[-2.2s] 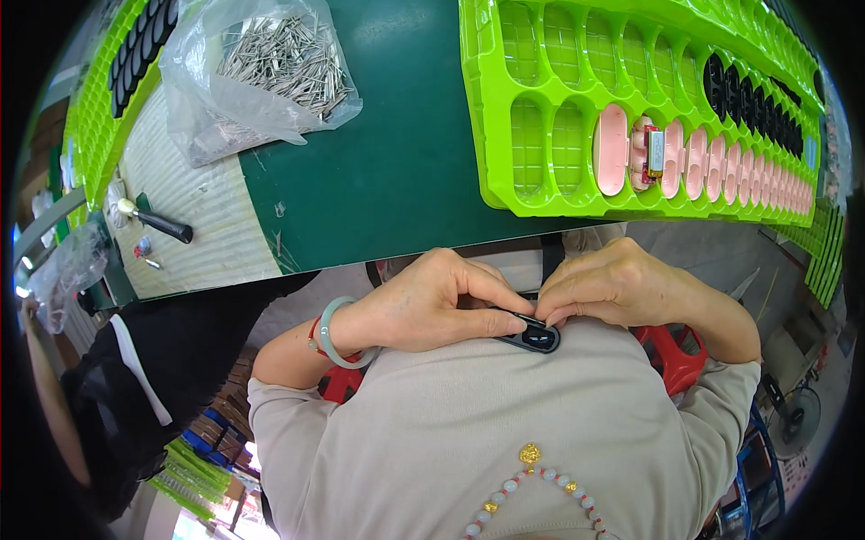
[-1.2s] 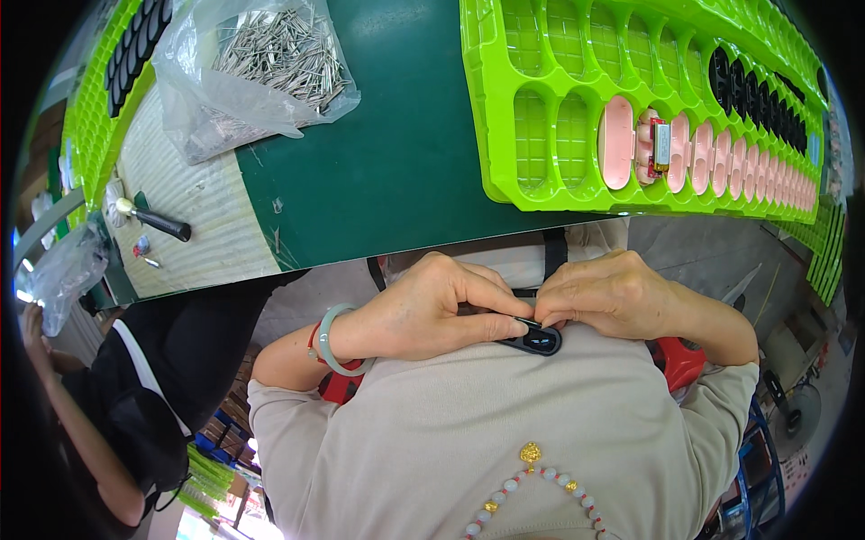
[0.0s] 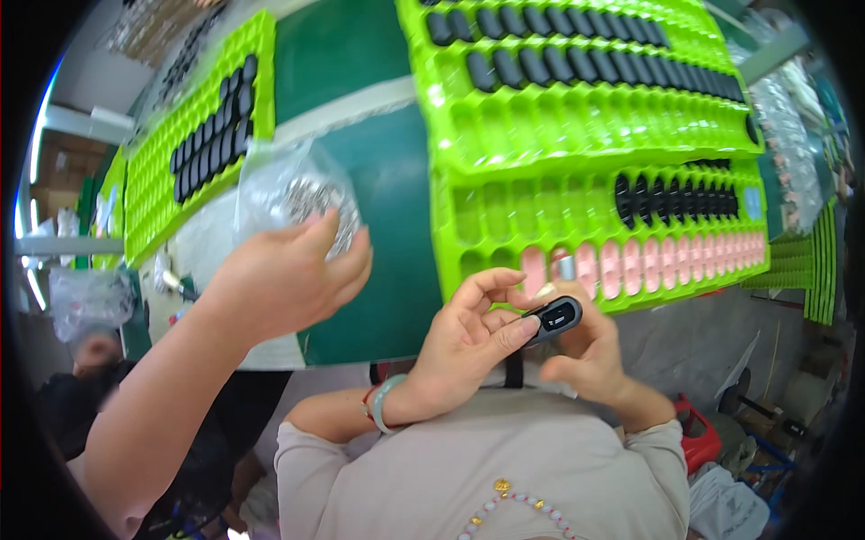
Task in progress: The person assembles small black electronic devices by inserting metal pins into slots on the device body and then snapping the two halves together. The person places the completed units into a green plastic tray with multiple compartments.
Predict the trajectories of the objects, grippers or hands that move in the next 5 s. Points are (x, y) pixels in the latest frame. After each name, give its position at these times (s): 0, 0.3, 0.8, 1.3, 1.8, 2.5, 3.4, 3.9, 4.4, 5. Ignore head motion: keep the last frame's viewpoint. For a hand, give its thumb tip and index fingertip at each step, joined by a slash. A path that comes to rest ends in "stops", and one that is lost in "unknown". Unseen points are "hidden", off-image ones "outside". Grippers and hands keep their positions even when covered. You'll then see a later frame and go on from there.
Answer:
black earbud case insert: (551, 320) (684, 254) (702, 297) (710, 296) (529, 300) (481, 308) (484, 311) (482, 316) (483, 319) (436, 198)
black earbud case shell: (752, 128) (752, 128) (736, 126) (754, 123) (462, 313) (449, 313) (449, 315) (453, 318) (445, 323) (413, 226)
left hand: (528, 327)/(522, 275) (670, 216)/(658, 192) (734, 117)/(738, 119) (746, 140)/(756, 131) (451, 325)/(464, 274) (443, 333)/(449, 277) (444, 313)/(453, 298) (450, 322)/(456, 299) (429, 321)/(454, 299) (393, 228)/(402, 197)
right hand: (532, 373)/(536, 300) (691, 274)/(686, 231) (713, 307)/(707, 290) (718, 309)/(713, 278) (537, 320)/(513, 287) (473, 327)/(471, 300) (476, 312)/(477, 303) (475, 321)/(483, 307) (484, 312)/(464, 313) (442, 256)/(438, 238)

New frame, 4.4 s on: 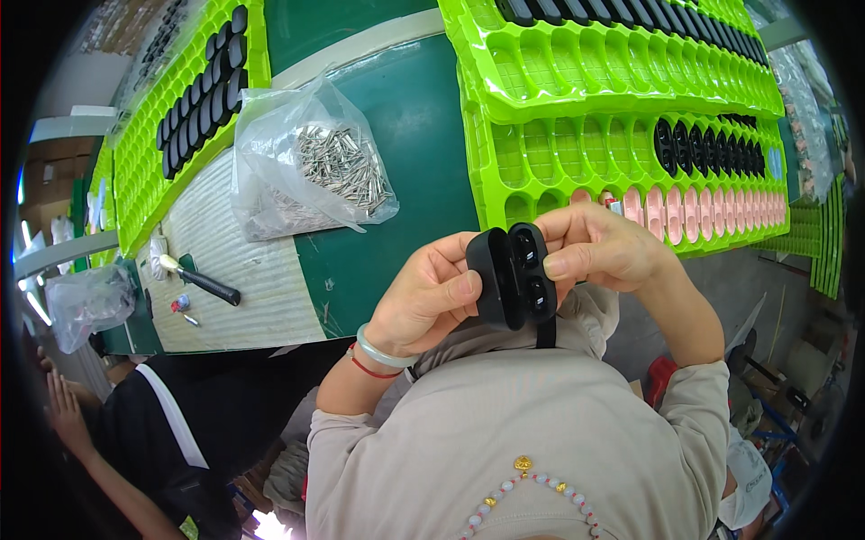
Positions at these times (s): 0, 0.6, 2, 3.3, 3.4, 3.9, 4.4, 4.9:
black earbud case insert: (532, 273) (479, 135) outside outside outside hidden hidden hidden
black earbud case shell: (492, 278) (460, 167) outside outside outside hidden hidden hidden
black earbud case shell: (515, 9) (515, 9) (504, 18) (461, 211) stops
black earbud case insert: hidden hidden hidden (419, 263) (380, 280) (348, 281) (481, 310) (470, 291)
left hand: (479, 277)/(502, 250) (438, 167)/(443, 132) (500, 18)/outside (400, 254)/(418, 217) (342, 272)/(373, 236) (346, 295)/(342, 245) (484, 350)/(499, 292) (482, 322)/(483, 274)
right hand: (545, 265)/(516, 266) (504, 198)/(503, 176) outside (457, 271)/(456, 251) (402, 195)/(388, 183) (351, 140)/(348, 138) (509, 264)/(509, 256) (564, 289)/(568, 281)

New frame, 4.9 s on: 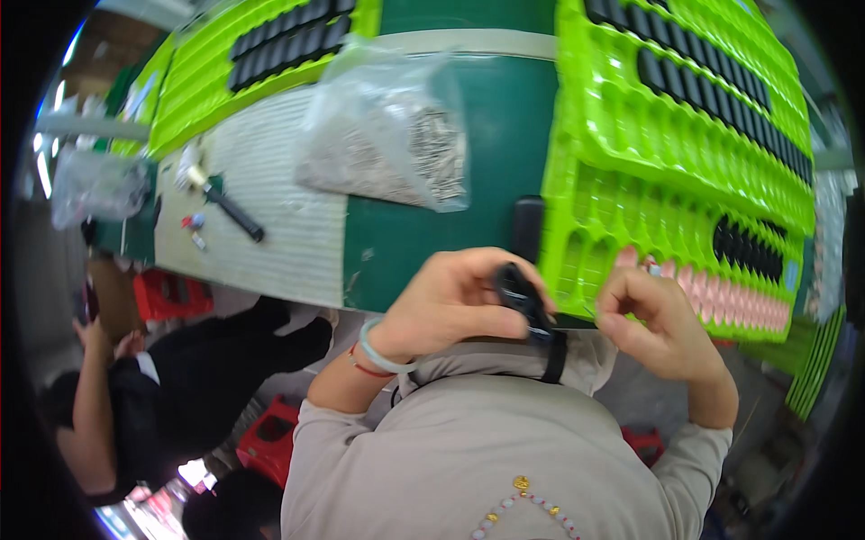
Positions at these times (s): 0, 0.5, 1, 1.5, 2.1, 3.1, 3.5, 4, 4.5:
black earbud case insert: (523, 302) (530, 298) (528, 298) (528, 298) (531, 297) (550, 293) (565, 310) stops
small metal pin: hidden (554, 311) (557, 312) (557, 305) (551, 297) (561, 277) hidden hidden hidden
left hand: (527, 334)/(538, 290) (521, 308)/(541, 277) (507, 290)/(541, 275) (523, 308)/(538, 274) (533, 326)/(540, 274) (555, 313)/(550, 255) (535, 294)/(558, 287) stops
right hand: (603, 326)/(606, 320) (570, 324)/(571, 322) (569, 324)/(571, 320) (568, 319)/(573, 313) (568, 312)/(576, 300) (563, 324)/(572, 284) (579, 327)/(591, 288) stops

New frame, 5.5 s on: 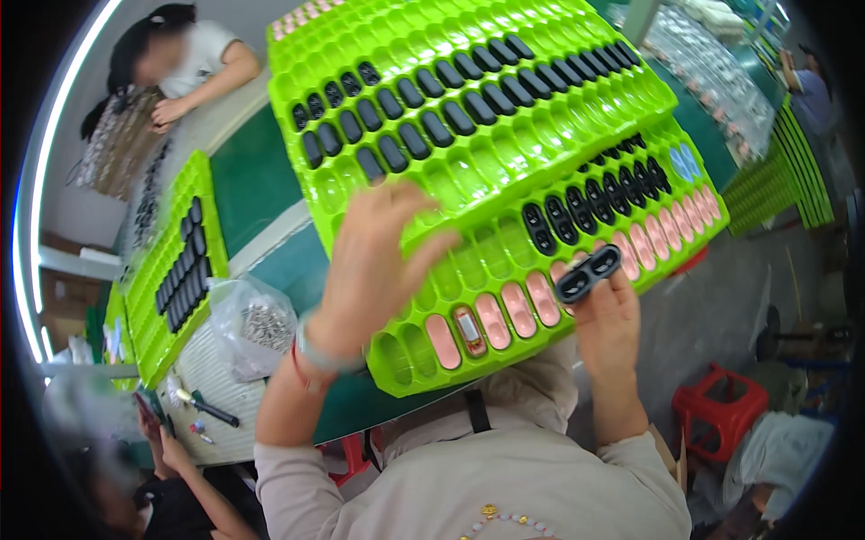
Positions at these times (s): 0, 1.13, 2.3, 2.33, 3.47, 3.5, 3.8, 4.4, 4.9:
black earbud case insert: (588, 273) (438, 354) (399, 377) (400, 378) (264, 243) (258, 227) (245, 149) (258, 137) hidden
black earbud case shell: (370, 165) (381, 362) (394, 382) (393, 382) (276, 256) (268, 239) (245, 159) (256, 143) hidden
left hand: (441, 237)/(429, 211) (345, 366)/(391, 335) (383, 395)/(388, 369) (385, 395)/(389, 369) (295, 319)/(283, 290) (309, 326)/(283, 298) (299, 337)/(289, 334) (292, 335)/(288, 330) (319, 334)/(327, 321)
right hand: (595, 289)/(589, 244) (447, 355)/(426, 339) (401, 394)/(411, 372) (401, 394)/(411, 372) (286, 254)/(282, 247) (277, 235)/(276, 227) (249, 161)/(249, 157) (257, 149)/(261, 140) (351, 349)/(340, 334)

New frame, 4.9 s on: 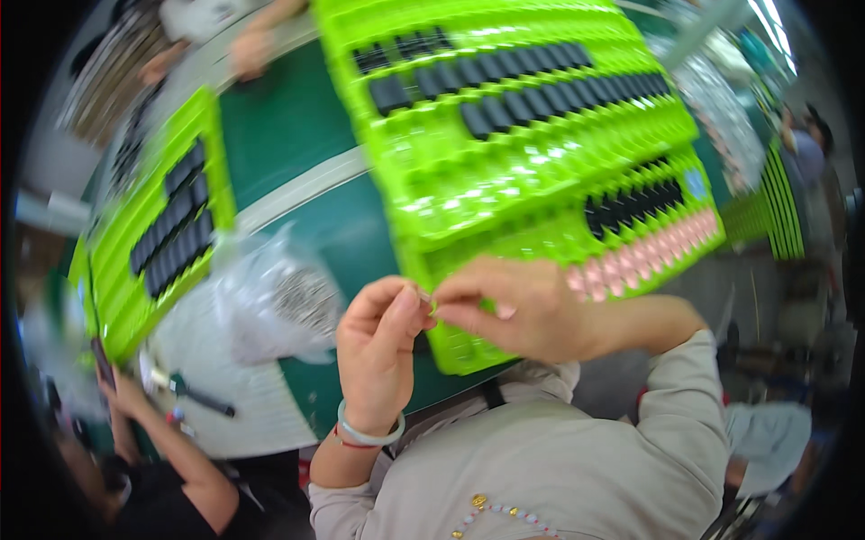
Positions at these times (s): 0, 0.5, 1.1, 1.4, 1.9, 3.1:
black earbud case insert: (595, 219) (598, 221) (590, 305) (490, 414) (461, 426) (472, 429)
small metal pin: (428, 300) (624, 275) (553, 356) (506, 398) (473, 414) (480, 418)
left hand: (405, 298)/(413, 284) (586, 215)/(599, 207) (575, 300)/(575, 291) (471, 409)/(486, 404) (443, 415)/(460, 415) (466, 427)/(475, 418)
right hand: (450, 316)/(444, 297) (626, 289)/(622, 285) (630, 311)/(624, 313) (527, 398)/(524, 395) (487, 412)/(487, 410) (497, 421)/(497, 410)

